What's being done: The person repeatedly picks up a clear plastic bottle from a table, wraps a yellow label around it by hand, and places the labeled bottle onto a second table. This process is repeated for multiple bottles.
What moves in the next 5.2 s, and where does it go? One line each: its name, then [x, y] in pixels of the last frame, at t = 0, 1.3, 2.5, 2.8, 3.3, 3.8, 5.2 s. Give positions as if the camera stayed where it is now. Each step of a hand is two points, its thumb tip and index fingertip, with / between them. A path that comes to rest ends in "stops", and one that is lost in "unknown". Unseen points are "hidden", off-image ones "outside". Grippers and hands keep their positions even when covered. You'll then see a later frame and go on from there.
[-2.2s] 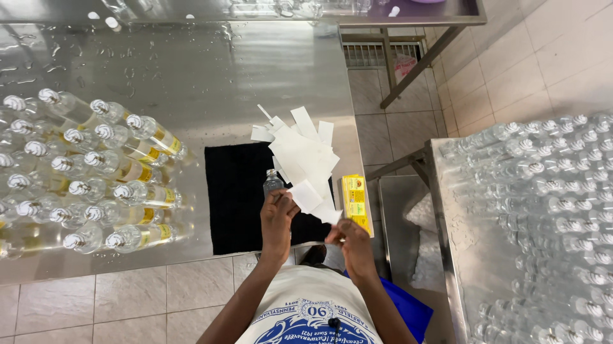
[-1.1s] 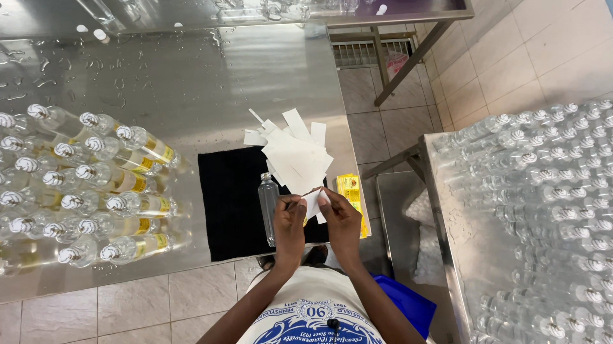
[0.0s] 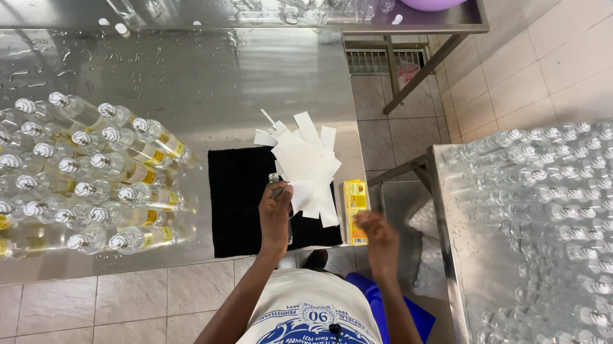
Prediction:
yellow label: [301, 196] [341, 205] [389, 211] [397, 214] [333, 201] [309, 207] [280, 229]
white label backing strip: [301, 196] [337, 203] [298, 153] hidden hidden hidden hidden
left hand: [289, 189]/[290, 189] [344, 220]/[335, 185] [275, 134]/[279, 131] [314, 153]/[299, 142] [325, 195]/[324, 193] [276, 203]/[263, 186] [274, 230]/[273, 235]
right hand: [360, 221]/[354, 221] [353, 206]/[346, 202] [418, 225]/[411, 217] [411, 217]/[407, 210] [359, 198]/[355, 188] [322, 205]/[324, 210] [285, 226]/[288, 234]

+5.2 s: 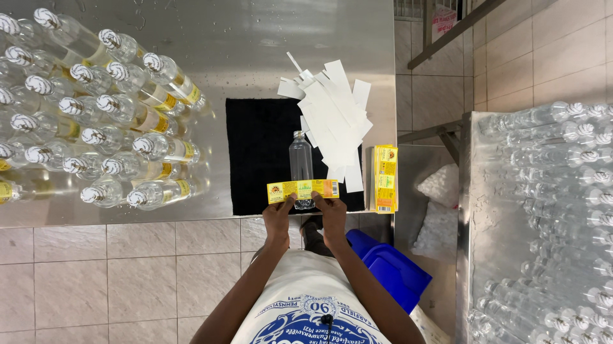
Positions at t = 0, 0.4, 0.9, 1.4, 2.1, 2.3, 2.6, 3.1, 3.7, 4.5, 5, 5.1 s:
clear plastic bottle: [301, 170] [301, 170] [303, 170] [292, 164] [254, 198] [238, 211] [191, 237] [153, 205] [121, 175] hidden hidden hidden
yellow label: [303, 190] [302, 190] [303, 189] [309, 185] [283, 221] [270, 226] [213, 229] hidden hidden hidden hidden hidden
clear bottle with yellow label: [159, 194] [159, 194] [159, 194] [159, 194] [159, 194] [159, 194] [159, 194] [160, 181] [144, 155] hidden hidden hidden
left hand: [296, 190]/[294, 194] [295, 190]/[293, 193] [297, 191]/[291, 191] [316, 190]/[287, 174] [276, 207]/[276, 173] [258, 215]/[252, 182] [217, 234]/[207, 213] [184, 195]/[127, 207] [154, 167]/[86, 181] [262, 189]/[246, 171] [338, 163]/[342, 177] [334, 171]/[331, 197]
right hand: [310, 188]/[311, 196] [310, 187]/[312, 197] [297, 199]/[316, 186] [298, 204]/[332, 176] [268, 228]/[285, 185] [256, 247]/[263, 191] [258, 223]/[255, 199] [173, 202]/[187, 146] [161, 176]/[160, 117] [399, 223]/[400, 220] [540, 193]/[546, 187] [556, 162]/[566, 157]

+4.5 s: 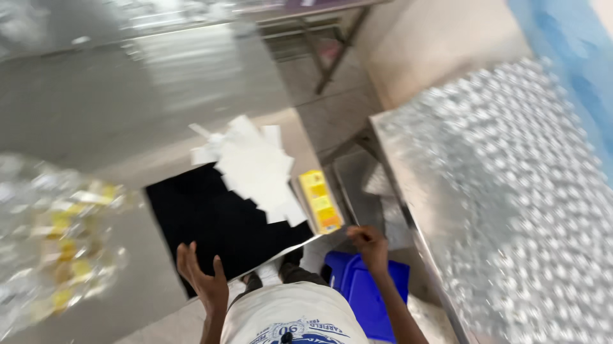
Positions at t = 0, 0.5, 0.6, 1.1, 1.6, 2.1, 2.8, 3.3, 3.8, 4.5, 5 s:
clear plastic bottle: hidden hidden hidden [421, 118] [339, 146] [245, 226] [234, 237] stops
yellow label: hidden hidden hidden hidden hidden hidden hidden [317, 205] [318, 205] [307, 222] [284, 215]
white label backing strip: hidden hidden hidden hidden hidden hidden hidden hidden hidden [307, 222] [284, 215]
left hand: [211, 258]/[188, 247] [273, 206]/[281, 217] [271, 215]/[278, 239] [226, 251]/[233, 275] [230, 247]/[231, 252] [211, 264]/[207, 255] [236, 255]/[225, 241] [231, 246]/[219, 232] [246, 232]/[237, 220] [294, 209]/[290, 190] [271, 213]/[267, 206]
right hand: [350, 236]/[349, 234] [443, 168]/[446, 162] [443, 140]/[449, 134] [409, 104]/[417, 101] [339, 137]/[345, 134] [247, 224]/[253, 214] [218, 196]/[226, 196] [314, 195]/[321, 189] [320, 194]/[323, 191] [303, 220]/[295, 216] [280, 226]/[286, 200]

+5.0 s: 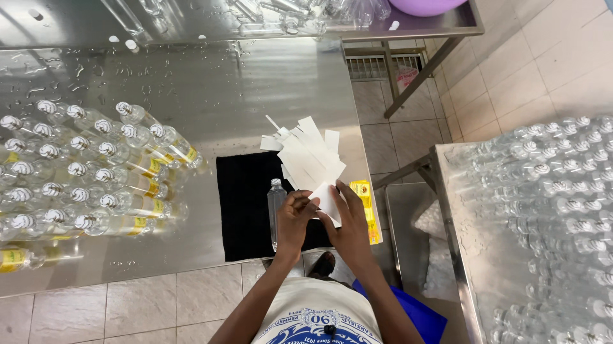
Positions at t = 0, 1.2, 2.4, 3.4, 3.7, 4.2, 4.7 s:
yellow label: [327, 204] [303, 205] [341, 215] [345, 218] stops
white label backing strip: [327, 204] [303, 205] [341, 215] [345, 218] stops
left hand: [316, 199]/[314, 193] [264, 199]/[263, 194] [344, 218]/[344, 197] [335, 210]/[338, 207] [333, 212]/[336, 208] stops
right hand: [320, 213]/[331, 188] [338, 226]/[343, 206] [353, 212]/[352, 205] [338, 219]/[341, 207] [338, 220]/[341, 209] [331, 225]/[341, 205] [335, 225]/[341, 209]

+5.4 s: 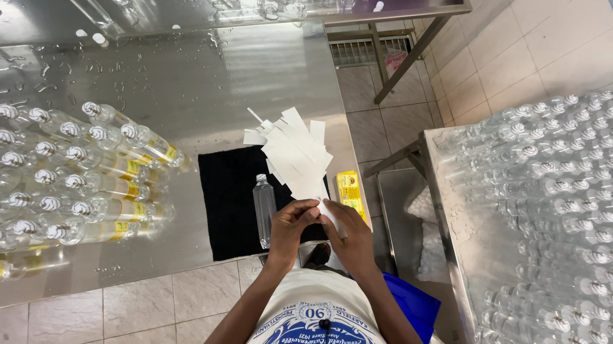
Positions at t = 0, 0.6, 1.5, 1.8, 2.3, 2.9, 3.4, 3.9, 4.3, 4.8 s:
yellow label: [329, 215] [329, 215] [329, 218] [332, 216] [331, 209] [311, 223] [306, 230] [327, 224] [330, 227] [336, 200]
white label backing strip: [329, 215] [329, 215] [329, 218] [332, 216] [329, 209] [311, 223] [306, 230] [325, 219] [327, 221] [328, 201]
left hand: [316, 209]/[319, 201] [315, 207]/[318, 202] [314, 205]/[317, 198] [320, 206]/[321, 199] [329, 206]/[332, 205] [301, 194]/[295, 183] [316, 208]/[310, 189] [319, 215]/[324, 203] [317, 210]/[324, 205] [298, 201]/[311, 185]
right hand: [321, 218]/[323, 203] [327, 218]/[326, 202] [324, 226]/[328, 210] [327, 221]/[333, 208] [333, 212]/[332, 203] [336, 230]/[333, 231] [328, 210]/[322, 208] [332, 208]/[328, 208] [329, 214]/[326, 211] [354, 203]/[348, 205]

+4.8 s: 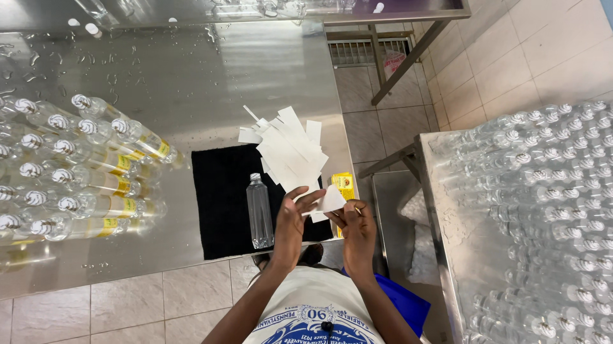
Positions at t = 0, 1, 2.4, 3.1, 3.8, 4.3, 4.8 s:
clear plastic bottle: [259, 211] [259, 211] [259, 211] [259, 211] [259, 211] [258, 206] [224, 199]
yellow label: [331, 202] [396, 204] [271, 219] [263, 228] [264, 228] [263, 225] [253, 218]
white label backing strip: [324, 203] [277, 140] hidden hidden hidden hidden hidden
left hand: [294, 202]/[307, 186] [271, 128]/[263, 130] [260, 223]/[264, 226] [255, 230]/[255, 232] [256, 231]/[256, 233] [258, 229]/[247, 230] [248, 222]/[223, 214]
right hand: [350, 206]/[344, 207] [414, 219]/[411, 219] [286, 226]/[283, 226] [273, 230]/[276, 232] [274, 230]/[277, 231] [260, 235]/[281, 222] [247, 241]/[266, 214]

